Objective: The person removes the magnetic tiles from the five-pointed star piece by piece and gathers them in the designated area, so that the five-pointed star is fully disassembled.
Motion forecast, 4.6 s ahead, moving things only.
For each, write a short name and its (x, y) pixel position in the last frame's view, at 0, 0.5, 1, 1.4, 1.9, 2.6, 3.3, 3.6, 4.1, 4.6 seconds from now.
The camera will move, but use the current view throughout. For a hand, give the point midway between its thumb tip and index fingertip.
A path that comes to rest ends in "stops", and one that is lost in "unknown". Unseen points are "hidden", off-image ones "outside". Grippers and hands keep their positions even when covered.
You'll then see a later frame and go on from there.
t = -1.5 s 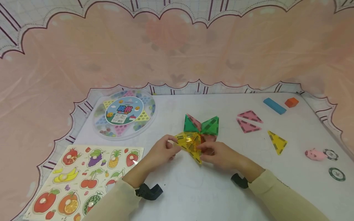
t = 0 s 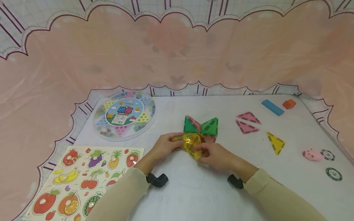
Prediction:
yellow triangular tile: (195, 149) (197, 149) (208, 153) (226, 152) (246, 147) (256, 147) (258, 143) (259, 141) stops
right hand: (192, 156) (194, 155) (203, 158) (220, 153) (241, 150) (254, 147) (254, 146) (256, 144) (254, 140) (235, 142)

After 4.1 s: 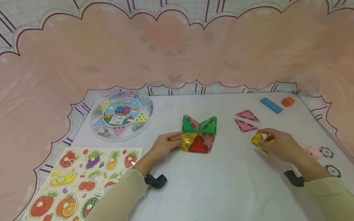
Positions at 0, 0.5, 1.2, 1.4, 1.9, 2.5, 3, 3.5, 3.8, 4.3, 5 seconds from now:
multicolored magnetic tile star: (198, 135) (198, 135) (197, 137) (197, 140) (199, 146) (198, 146) (198, 146) (198, 146) (198, 146) (198, 146) hidden
green triangular tile: (209, 126) (209, 126) (210, 130) (211, 133) (213, 141) (211, 142) (212, 142) (212, 142) (212, 143) (213, 142) (226, 145)
pink triangular tile: (194, 122) (194, 122) (194, 125) (195, 127) (198, 133) stops
left hand: (179, 138) (179, 138) (178, 140) (177, 142) (178, 146) unknown
right hand: (253, 138) (234, 141) (225, 142) (224, 141) (219, 137) (213, 137) (213, 135) (213, 135) (214, 137) (216, 141) (228, 141)

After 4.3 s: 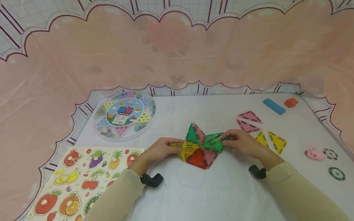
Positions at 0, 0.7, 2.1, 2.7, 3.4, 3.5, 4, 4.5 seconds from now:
green triangular tile: (215, 143) (228, 146) (259, 159) (253, 162) (254, 161) (254, 161) (252, 154) (252, 152)
right hand: (218, 141) (230, 142) (251, 145) (247, 152) (245, 162) (245, 162) (247, 157) (242, 146)

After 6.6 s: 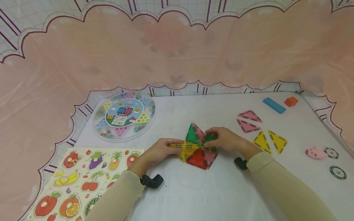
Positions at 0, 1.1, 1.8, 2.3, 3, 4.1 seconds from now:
green triangular tile: (209, 141) (210, 142) (210, 143) (211, 144) (212, 143) (227, 136)
right hand: (201, 139) (203, 141) (205, 143) (206, 143) (209, 142) (223, 133)

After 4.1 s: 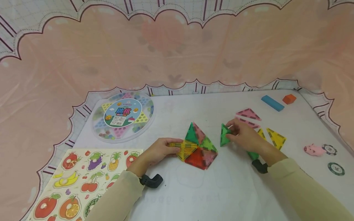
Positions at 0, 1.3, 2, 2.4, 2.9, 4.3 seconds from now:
multicolored magnetic tile star: (197, 147) (197, 147) (197, 147) (197, 147) (197, 147) (189, 146)
green triangular tile: (225, 135) (234, 148) (231, 155) (230, 155) (232, 155) (237, 159)
left hand: (178, 145) (178, 145) (178, 146) (178, 146) (178, 145) (170, 141)
right hand: (222, 132) (233, 147) (230, 156) (223, 153) (226, 153) (215, 140)

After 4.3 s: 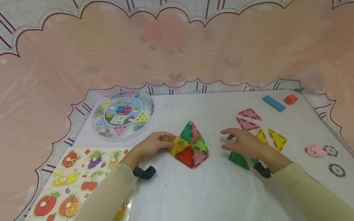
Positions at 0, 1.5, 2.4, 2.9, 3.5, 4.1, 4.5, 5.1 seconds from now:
multicolored magnetic tile star: (190, 145) (182, 145) stops
pink triangular tile: (195, 132) (191, 130) (191, 131) (191, 130) (193, 131) (194, 132) (200, 132) (206, 133)
right hand: (216, 140) (181, 128) (182, 128) (184, 127) (187, 123) (189, 123) (194, 121) (200, 119)

